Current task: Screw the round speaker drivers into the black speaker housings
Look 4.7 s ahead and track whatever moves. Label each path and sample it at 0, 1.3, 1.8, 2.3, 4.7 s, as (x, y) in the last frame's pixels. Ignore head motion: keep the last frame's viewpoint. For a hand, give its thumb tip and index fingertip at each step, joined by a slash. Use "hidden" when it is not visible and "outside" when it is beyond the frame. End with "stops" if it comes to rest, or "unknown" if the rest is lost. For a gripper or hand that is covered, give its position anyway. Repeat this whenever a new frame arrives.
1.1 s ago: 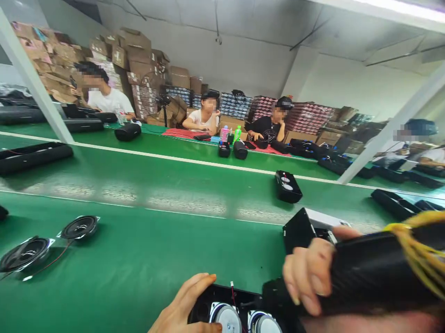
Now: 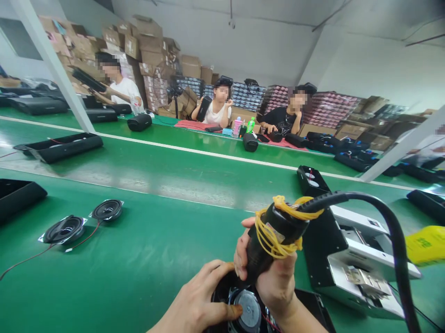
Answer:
black electric screwdriver with yellow cord: (270, 239) outside outside outside outside
black speaker housing: (261, 310) (310, 301) (310, 301) (301, 306) (297, 316)

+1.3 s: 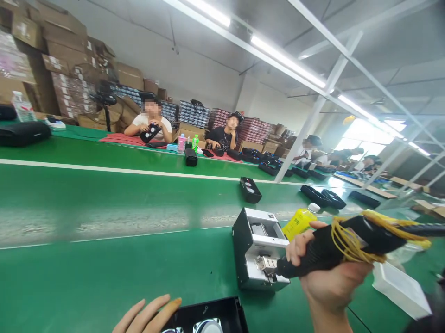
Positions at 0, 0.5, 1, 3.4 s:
black electric screwdriver with yellow cord: (334, 246) (323, 242) (340, 286) (300, 321)
black speaker housing: (202, 319) (202, 319) (191, 329) outside
right hand: (376, 262)/(310, 229) (358, 250)/(306, 227) (406, 292)/(338, 253) (276, 296)/outside

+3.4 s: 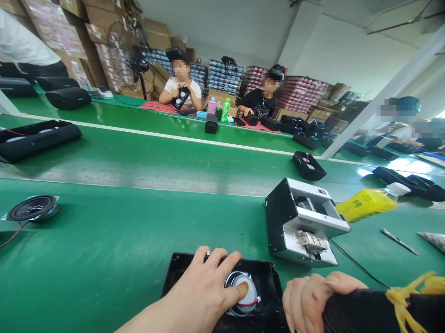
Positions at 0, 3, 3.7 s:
black electric screwdriver with yellow cord: (372, 313) hidden (322, 285)
black speaker housing: (222, 291) (221, 287) (202, 286)
left hand: (228, 314)/(244, 288) (225, 319)/(240, 281) (231, 328)/(243, 283)

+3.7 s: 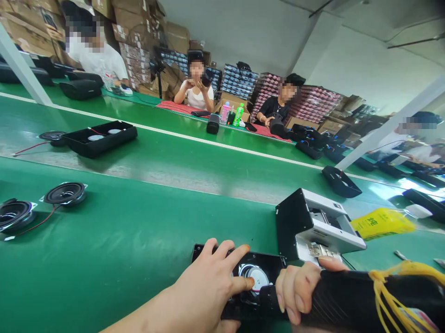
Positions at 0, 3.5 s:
black electric screwdriver with yellow cord: (348, 298) outside
left hand: (243, 330)/(255, 288) (201, 299)/(221, 280)

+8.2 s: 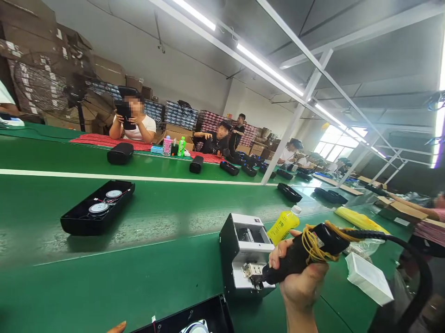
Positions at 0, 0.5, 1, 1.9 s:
black electric screwdriver with yellow cord: (305, 253) (309, 258) (290, 303) outside
black speaker housing: (188, 320) hidden hidden outside
right hand: (330, 264)/(292, 236) (343, 275)/(296, 234) (317, 287)/(301, 246) outside/(148, 309)

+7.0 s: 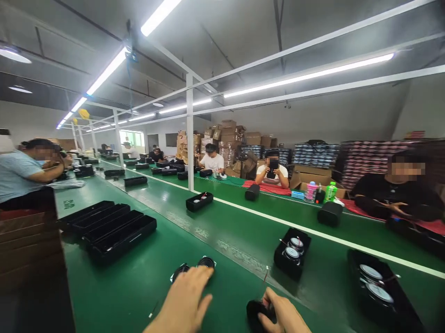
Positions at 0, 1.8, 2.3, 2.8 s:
round speaker driver with wire: (205, 265) hidden hidden outside
round speaker driver with wire: (260, 315) outside hidden hidden
right hand: (270, 313)/(269, 310) outside unknown

